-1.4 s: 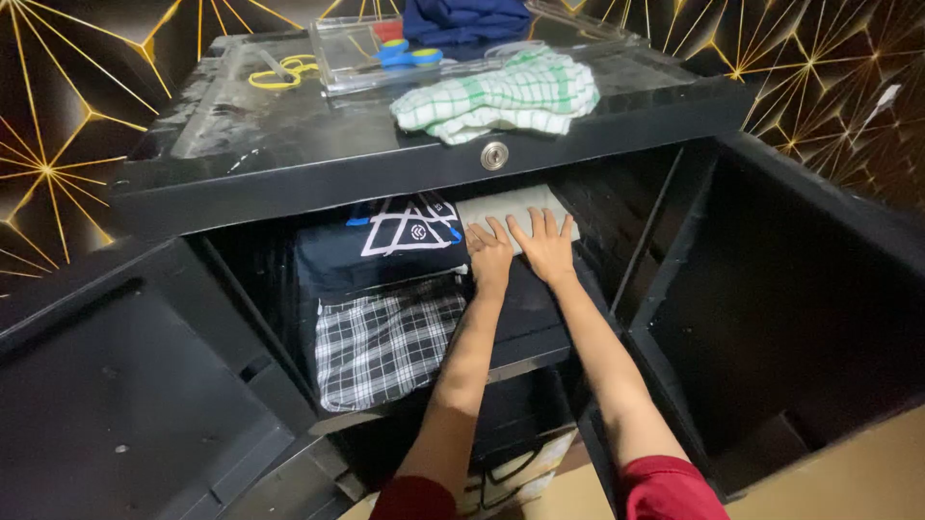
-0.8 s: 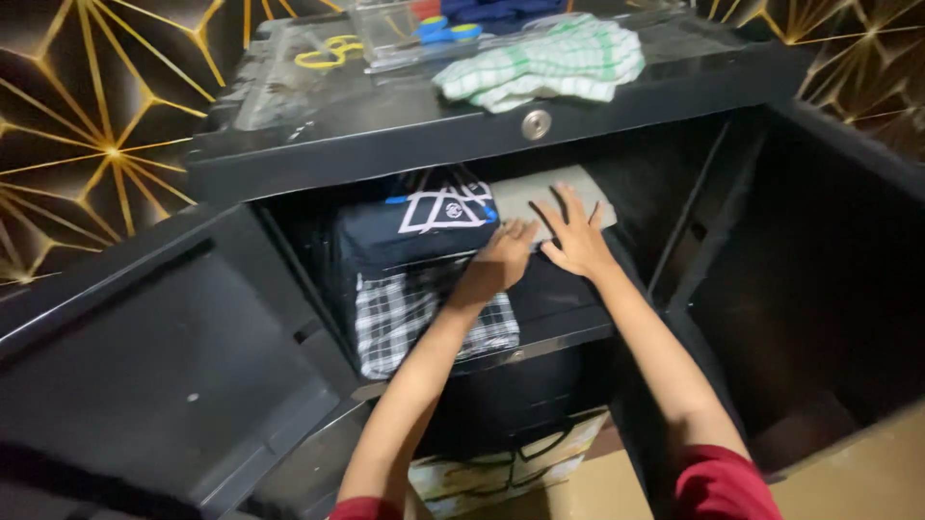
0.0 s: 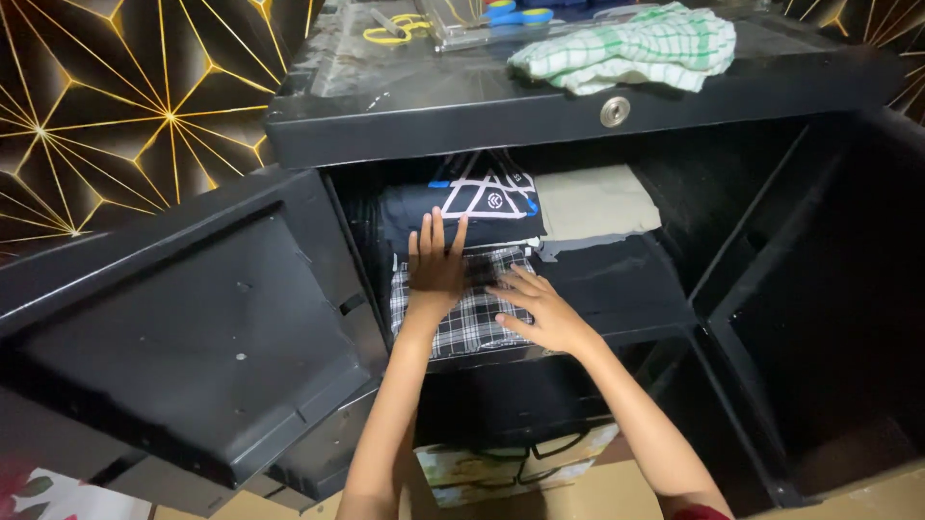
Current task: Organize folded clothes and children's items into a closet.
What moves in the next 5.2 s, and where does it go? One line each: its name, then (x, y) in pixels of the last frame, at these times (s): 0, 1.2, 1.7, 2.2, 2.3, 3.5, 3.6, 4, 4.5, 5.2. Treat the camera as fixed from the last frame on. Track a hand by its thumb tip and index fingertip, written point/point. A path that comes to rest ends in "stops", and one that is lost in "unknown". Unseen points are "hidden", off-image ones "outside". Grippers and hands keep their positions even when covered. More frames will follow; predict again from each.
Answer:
folded black-and-white houndstooth garment: hidden (692, 325) (692, 325) (692, 325) (692, 325) (696, 336) (701, 337) (685, 346) (747, 335) (854, 390)
left hand: (463, 261)/(463, 219) outside (861, 479)/(833, 429) (797, 339)/(773, 321) (771, 342)/(750, 330) (699, 375)/(718, 350) (699, 358)/(714, 339) (676, 342)/(662, 343) (748, 343)/(722, 315) (872, 396)/(834, 345)
right hand: (497, 321)/(490, 291) outside outside outside/(914, 402) outside/(912, 390) (760, 331)/(745, 328) (764, 335)/(749, 331) (764, 327)/(746, 332) (809, 314)/(779, 315) outside/(900, 349)

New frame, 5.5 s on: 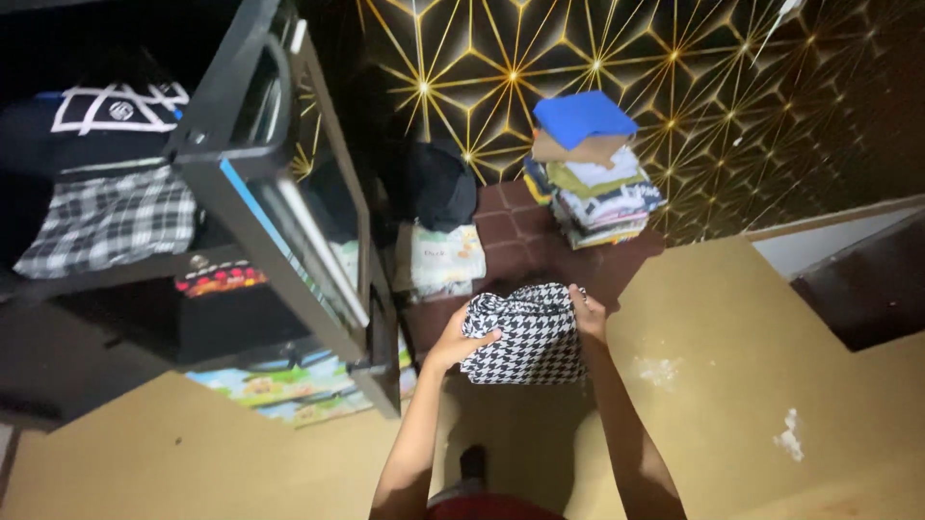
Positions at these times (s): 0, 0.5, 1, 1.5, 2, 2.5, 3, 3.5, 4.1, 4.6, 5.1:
folded black-and-white houndstooth garment: (523, 337) (481, 451) (332, 510) (220, 492) (180, 360) (147, 214) (188, 221) (166, 224) (127, 227) (110, 217) (110, 217)
left hand: (501, 334)/(493, 303) (446, 424)/(441, 397) (290, 471)/(289, 438) (137, 445)/(149, 436) (84, 329)/(119, 331) (66, 181)/(72, 179) (137, 200)/(115, 195) (116, 201)/(121, 201) (150, 214)/(146, 191) (137, 210)/(127, 193) (161, 288)/(128, 260)
right hand: (574, 289)/(560, 298) (513, 403)/(498, 388) (379, 499)/(368, 465) (281, 407)/(288, 416) (273, 324)/(279, 289) (222, 175)/(225, 168) (230, 183)/(223, 171) (206, 187)/(206, 175) (185, 206)/(190, 185) (217, 218)/(213, 202) (237, 285)/(235, 250)

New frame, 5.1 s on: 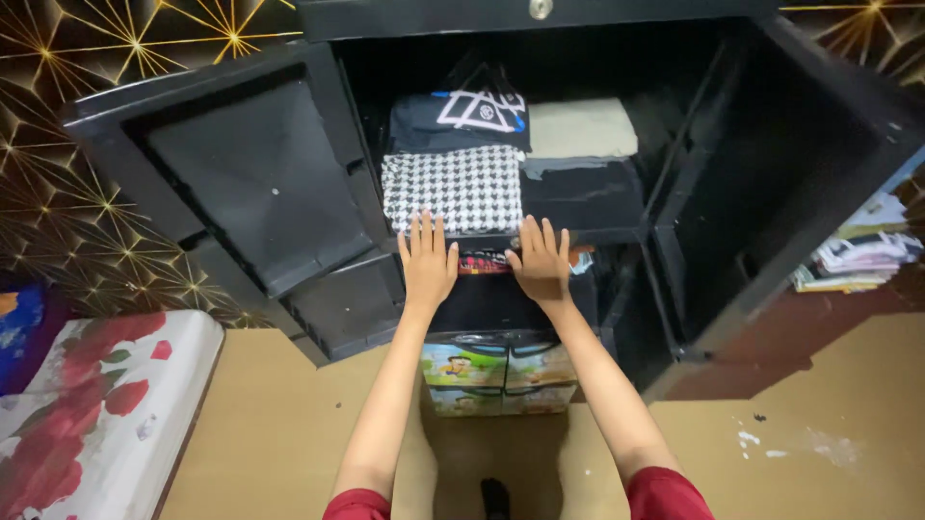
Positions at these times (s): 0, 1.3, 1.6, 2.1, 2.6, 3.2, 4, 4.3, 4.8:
folded white Duck-print garment: hidden (619, 266) (619, 266) (619, 266) (650, 272) (647, 276) (643, 264) (665, 265) (695, 265)
left hand: (454, 244)/(437, 215) (753, 371)/(739, 372) (721, 308)/(712, 309) (629, 249)/(618, 242) (640, 261)/(630, 266) (643, 279)/(625, 298) (627, 282)/(642, 261) (626, 273)/(637, 254) (676, 258)/(660, 244)
right hand: (509, 253)/(522, 221) (823, 428)/(800, 395) (772, 384)/(754, 360) (718, 291)/(708, 289) (694, 266)/(681, 273) (689, 269)/(679, 278) (687, 246)/(679, 250) (726, 246)/(704, 245) (745, 242)/(736, 229)

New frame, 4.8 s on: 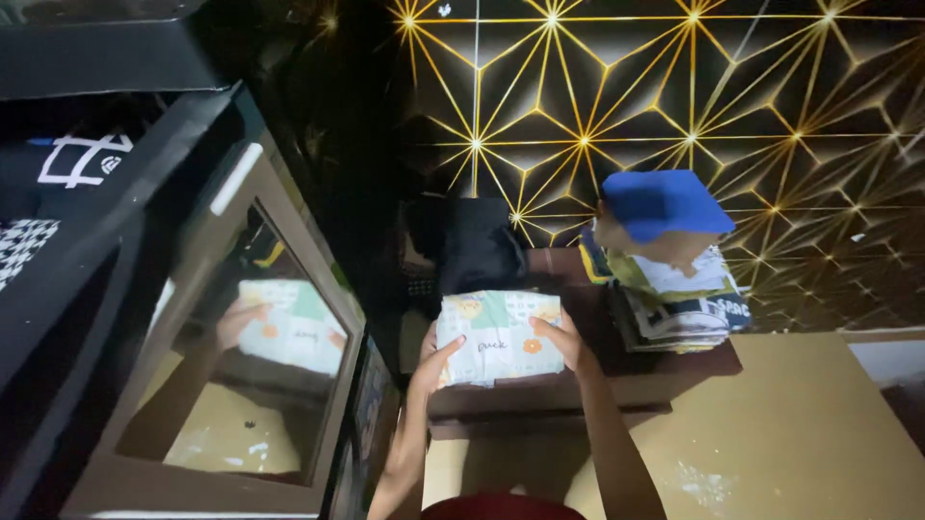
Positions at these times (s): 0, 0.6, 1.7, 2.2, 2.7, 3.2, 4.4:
folded white Duck-print garment: (500, 338) (506, 397) outside outside outside (174, 434) (243, 281)
left hand: (462, 338)/(455, 317) (477, 389)/(476, 363) outside/(341, 519) outside/(158, 515) outside outside/(51, 411) (235, 283)/(232, 260)
right hand: (534, 321)/(534, 302) (539, 395)/(539, 374) outside outside outside (265, 392)/(254, 384) (230, 305)/(241, 275)

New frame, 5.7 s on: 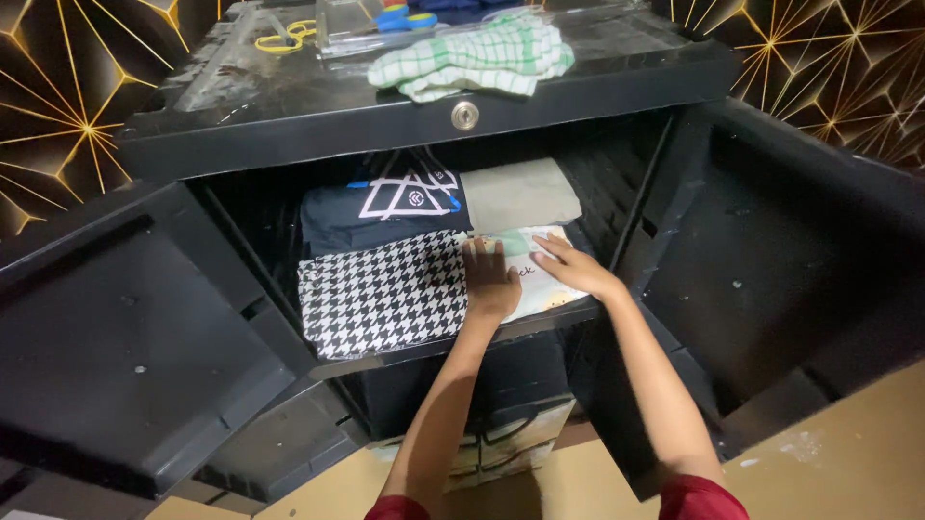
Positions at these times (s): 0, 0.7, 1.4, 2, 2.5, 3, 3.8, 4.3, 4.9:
left hand: (513, 270)/(496, 242) (520, 273)/(489, 244) (420, 302)/(420, 286) (383, 274)/(369, 254) (394, 277)/(379, 256) (402, 334)/(386, 266) (382, 303)/(398, 277) (384, 301)/(395, 279) (427, 327)/(424, 294)
right hand: (536, 259)/(535, 239) (529, 259)/(544, 233) (500, 291)/(493, 272) (395, 263)/(405, 249) (404, 263)/(411, 245) (417, 326)/(397, 273) (457, 294)/(402, 280) (441, 331)/(412, 283) (523, 309)/(524, 276)

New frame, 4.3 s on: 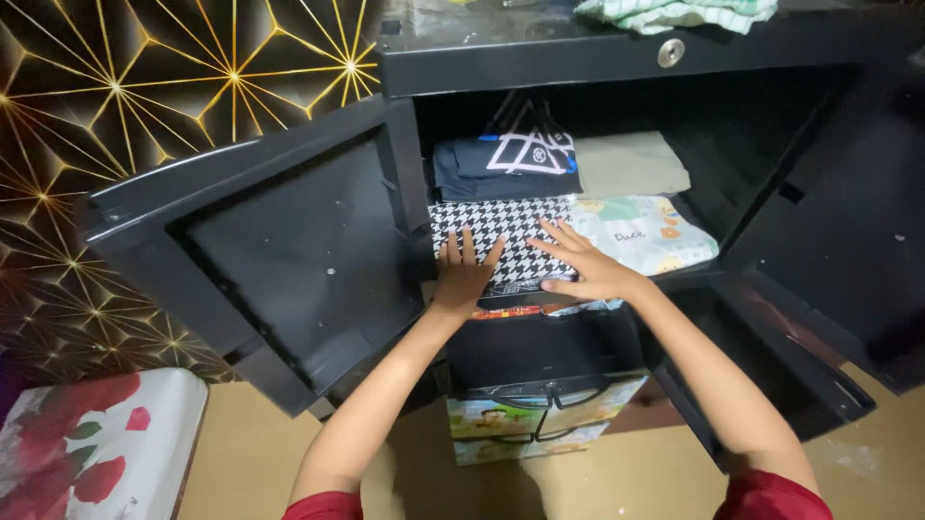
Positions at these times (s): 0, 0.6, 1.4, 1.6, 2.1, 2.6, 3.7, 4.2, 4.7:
left hand: (487, 261)/(504, 241) (533, 288)/(537, 256) (667, 303)/(619, 272) (640, 309)/(607, 265) (763, 410)/(770, 372) (920, 399)/outside (880, 256)/(867, 255) (835, 208)/(802, 221) (844, 192)/(830, 214)
right hand: (552, 291)/(529, 243) (628, 282)/(633, 250) (684, 265)/(676, 254) (707, 301)/(697, 270) (853, 432)/(841, 411) outside outside (899, 183)/(896, 181) (884, 176)/(860, 188)

